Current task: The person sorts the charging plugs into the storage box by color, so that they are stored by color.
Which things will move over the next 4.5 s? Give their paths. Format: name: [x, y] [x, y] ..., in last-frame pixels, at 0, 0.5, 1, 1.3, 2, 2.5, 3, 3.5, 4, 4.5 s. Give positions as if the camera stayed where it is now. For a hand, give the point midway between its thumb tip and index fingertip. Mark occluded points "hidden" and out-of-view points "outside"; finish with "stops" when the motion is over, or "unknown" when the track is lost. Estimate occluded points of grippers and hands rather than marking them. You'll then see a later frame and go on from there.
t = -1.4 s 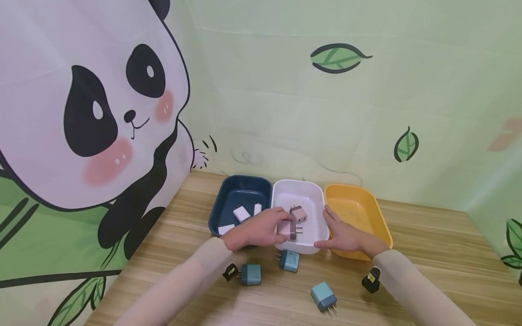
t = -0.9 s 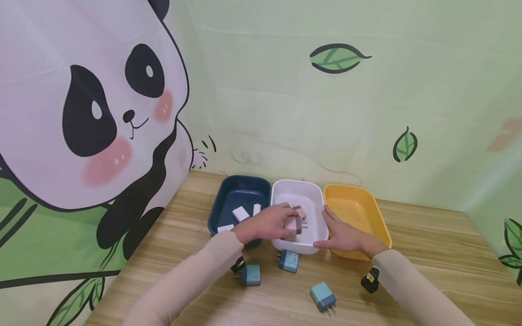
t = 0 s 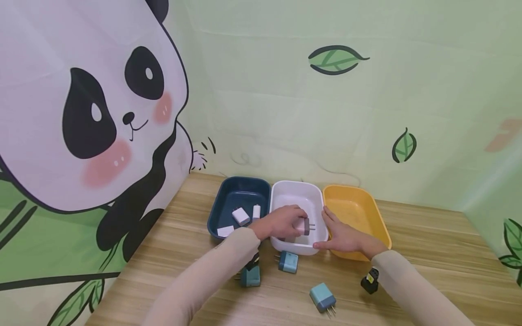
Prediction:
pink charging plug: [302, 226] [304, 229] [306, 230] [307, 231] [304, 238] stops
left hand: [299, 221] [301, 223] [303, 223] [303, 224] [293, 223] [284, 228] [276, 235] [270, 250] [262, 264] [258, 269]

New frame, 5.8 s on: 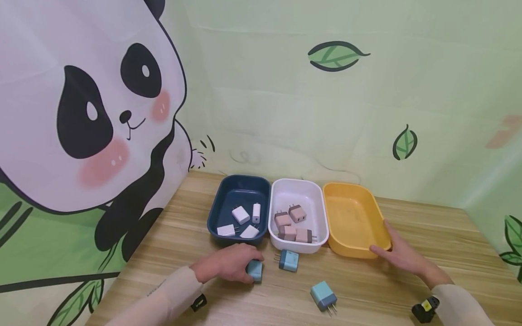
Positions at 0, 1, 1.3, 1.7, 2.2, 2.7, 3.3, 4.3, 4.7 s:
blue charging plug: [254, 270] [290, 241] [299, 232] [310, 221] [325, 218] [332, 217] [339, 216] [344, 216] [346, 217]
left hand: [256, 263] [289, 236] [297, 227] [308, 218] [322, 213] [328, 212] [332, 212] [338, 212] [339, 213]

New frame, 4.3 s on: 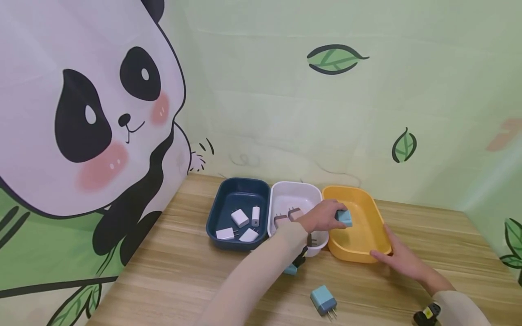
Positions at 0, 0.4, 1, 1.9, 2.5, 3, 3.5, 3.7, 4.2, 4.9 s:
blue charging plug: [344, 218] [345, 220] [345, 230] stops
left hand: [337, 215] [339, 216] [325, 208] [300, 233] [290, 251] [287, 258] [286, 261] [287, 264] [290, 265] [291, 268]

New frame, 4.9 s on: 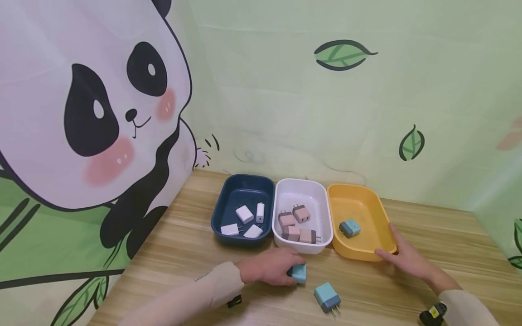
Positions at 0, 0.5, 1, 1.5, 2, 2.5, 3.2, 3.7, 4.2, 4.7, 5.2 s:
blue charging plug: [299, 273] [308, 264] [321, 252] [329, 242] [338, 235] [350, 230] [351, 228] [352, 230] [353, 231] [354, 234] [356, 244]
left hand: [295, 265] [306, 258] [317, 244] [326, 236] [333, 229] [342, 225] [343, 224] [344, 225] [346, 227] [346, 229] [336, 235]

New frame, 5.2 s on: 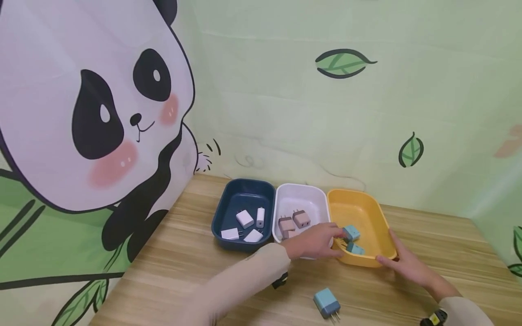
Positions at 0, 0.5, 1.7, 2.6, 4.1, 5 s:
blue charging plug: [327, 302] [327, 302] [328, 303] [326, 299] [332, 264] [340, 244]
left hand: [336, 240] [329, 265] [322, 289] [321, 291] [329, 257] [337, 240]

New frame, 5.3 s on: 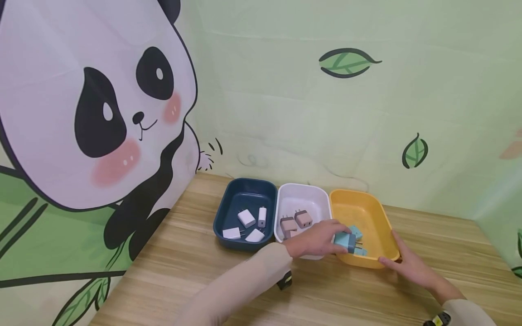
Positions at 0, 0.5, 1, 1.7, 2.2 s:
blue charging plug: [345, 241] [349, 237] [354, 238] [358, 238] [361, 240]
left hand: [340, 236] [344, 232] [347, 232] [350, 233] [353, 233]

